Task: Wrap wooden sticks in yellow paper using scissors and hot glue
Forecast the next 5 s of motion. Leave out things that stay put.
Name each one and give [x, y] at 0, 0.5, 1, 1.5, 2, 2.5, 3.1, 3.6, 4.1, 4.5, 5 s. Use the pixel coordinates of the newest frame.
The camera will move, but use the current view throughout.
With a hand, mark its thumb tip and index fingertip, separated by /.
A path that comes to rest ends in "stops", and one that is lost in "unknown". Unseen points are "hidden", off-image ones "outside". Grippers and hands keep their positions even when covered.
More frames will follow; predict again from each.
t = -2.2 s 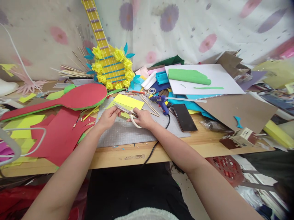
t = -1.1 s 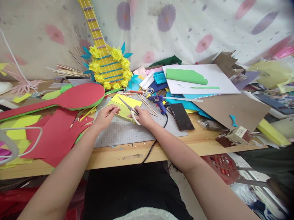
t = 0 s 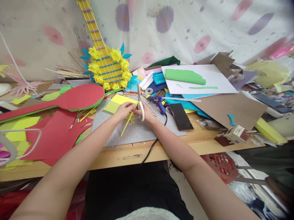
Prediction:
white-handled scissors: [140, 105] [140, 106] [131, 114] [128, 116] [128, 116] [129, 115] [127, 116] [128, 117] [127, 118] [130, 112] [131, 110]
yellow paper-wrapped stick: [128, 121] [106, 109] [109, 116] [107, 115] [106, 116] [107, 116] [105, 116] stops
left hand: [135, 105]/[134, 106] [123, 104]/[120, 102] [121, 112]/[120, 110] [117, 113]/[117, 111] [117, 113]/[116, 112] [116, 113]/[119, 112] [117, 113]/[118, 113] [116, 113]/[119, 113] [115, 113]/[117, 116] [116, 113]/[118, 113] [118, 113]/[119, 112]
right hand: [132, 110]/[136, 107] [134, 108]/[139, 107] [127, 121]/[133, 114] [125, 122]/[131, 117] [125, 121]/[132, 117] [126, 122]/[131, 116] [124, 121]/[130, 117] [125, 122]/[130, 116] [125, 123]/[131, 118] [127, 118]/[133, 115] [129, 116]/[135, 113]

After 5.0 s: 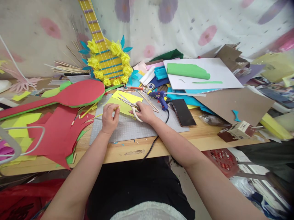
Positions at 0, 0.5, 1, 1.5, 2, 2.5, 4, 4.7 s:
white-handled scissors: [132, 106] [129, 113] [128, 112] [134, 105] [142, 101] [141, 100] [138, 94] [138, 94]
yellow paper-wrapped stick: [106, 114] [106, 114] [106, 113] [107, 113] [107, 115] [112, 118] [113, 114] [122, 108]
left hand: [119, 109]/[120, 108] [119, 110]/[118, 108] [118, 109]/[116, 109] [120, 110]/[120, 109] [128, 112]/[125, 113] [102, 103]/[103, 111] [112, 105]/[113, 108] [109, 112]/[107, 115]
right hand: [130, 112]/[137, 110] [126, 119]/[131, 114] [127, 118]/[132, 114] [134, 108]/[138, 105] [143, 105]/[144, 100] [143, 104]/[145, 99] [125, 107]/[126, 108] [137, 101]/[138, 102]

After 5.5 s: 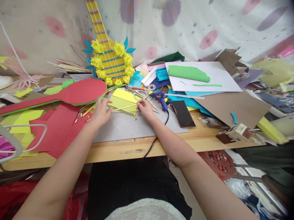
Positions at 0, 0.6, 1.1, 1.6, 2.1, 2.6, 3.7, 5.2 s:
white-handled scissors: [140, 94] [140, 94] [140, 94] [140, 94] [135, 93] [132, 88] stops
yellow paper-wrapped stick: [124, 108] [104, 122] [92, 120] stops
bare wooden stick: hidden [144, 106] [148, 104] [133, 100] hidden hidden [129, 104] [104, 97]
left hand: [112, 108]/[112, 105] [105, 117]/[109, 118] [127, 112]/[129, 113] [132, 115]/[134, 112] [108, 101]/[108, 103] [104, 100]/[104, 105] [123, 115]/[127, 115] [107, 100]/[105, 101]
right hand: [137, 103]/[137, 104] [146, 107]/[145, 105] [153, 106]/[152, 107] [135, 103]/[133, 101] [138, 94]/[138, 93] [136, 90]/[137, 87] [131, 108]/[130, 107] [155, 110]/[161, 114]

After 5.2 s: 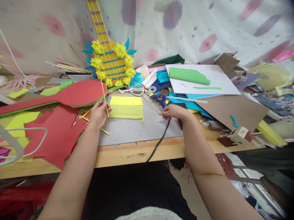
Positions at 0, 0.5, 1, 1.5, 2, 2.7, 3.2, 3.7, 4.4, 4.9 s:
bare wooden stick: [105, 98] [120, 108] [114, 105] [115, 106] [117, 106] [119, 107] [121, 108] [123, 109] [124, 111] [125, 111]
blue hot glue gun: [160, 99] [163, 93] [142, 111] [139, 111] [139, 111] [139, 111] [139, 110] [140, 109] [142, 106] [144, 103]
left hand: [107, 102]/[106, 103] [122, 112]/[121, 112] [118, 108]/[116, 108] [118, 106]/[116, 107] [119, 107]/[118, 109] [121, 108]/[119, 109] [124, 109]/[121, 110] [125, 110]/[123, 112] [126, 112]/[124, 113] [126, 113]/[125, 114]
right hand: [157, 113]/[162, 116] [157, 98]/[158, 100] [141, 115]/[142, 119] [139, 115]/[142, 120] [138, 116]/[142, 121] [138, 116]/[143, 121] [138, 115]/[144, 120] [138, 113]/[145, 119] [139, 110]/[146, 114] [141, 108]/[147, 112]

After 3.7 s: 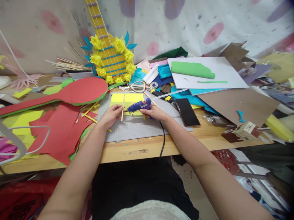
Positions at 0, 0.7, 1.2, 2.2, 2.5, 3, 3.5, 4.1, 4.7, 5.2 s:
bare wooden stick: [124, 106] [125, 109] [126, 108] [127, 110] [127, 111] [127, 111] [127, 110] [115, 100] stops
blue hot glue gun: [141, 106] [143, 102] [145, 100] [150, 96] [152, 95] [152, 95] [148, 100] [160, 96] stops
left hand: [126, 107]/[124, 109] [127, 109]/[125, 110] [127, 110]/[126, 111] [127, 112]/[127, 113] [127, 112]/[127, 113] [127, 113]/[127, 113] [128, 111]/[126, 112] [117, 102]/[116, 102] [119, 103]/[118, 103] [120, 104]/[120, 104]
right hand: [139, 110]/[146, 115] [140, 107]/[147, 111] [142, 104]/[148, 108] [147, 100]/[153, 106] [149, 98]/[154, 105] [149, 99]/[154, 105] [145, 104]/[151, 108] [157, 98]/[161, 98] [152, 106]/[156, 109] [125, 111]/[127, 113]

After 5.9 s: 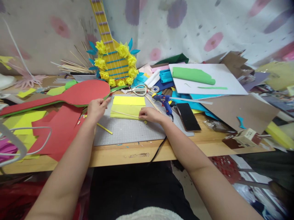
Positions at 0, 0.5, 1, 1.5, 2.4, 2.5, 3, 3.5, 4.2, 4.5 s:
white-handled scissors: [137, 91] [137, 91] [137, 91] [137, 91] [137, 91] [137, 91] [137, 91] [137, 91] [137, 91] [131, 92]
left hand: [109, 100]/[104, 107] [120, 113]/[125, 112] [123, 113]/[124, 114] [116, 110]/[118, 112] [118, 115]/[118, 115] [118, 115]/[118, 115] [117, 115]/[118, 116] [124, 114]/[125, 114] [114, 106]/[112, 109] [122, 114]/[121, 113]
right hand: [140, 117]/[140, 119] [143, 117]/[144, 118] [143, 115]/[143, 118] [141, 116]/[142, 118] [140, 117]/[142, 119] [140, 118]/[141, 119] [144, 110]/[142, 112] [148, 114]/[148, 116] [139, 90]/[138, 91] [136, 90]/[136, 89]

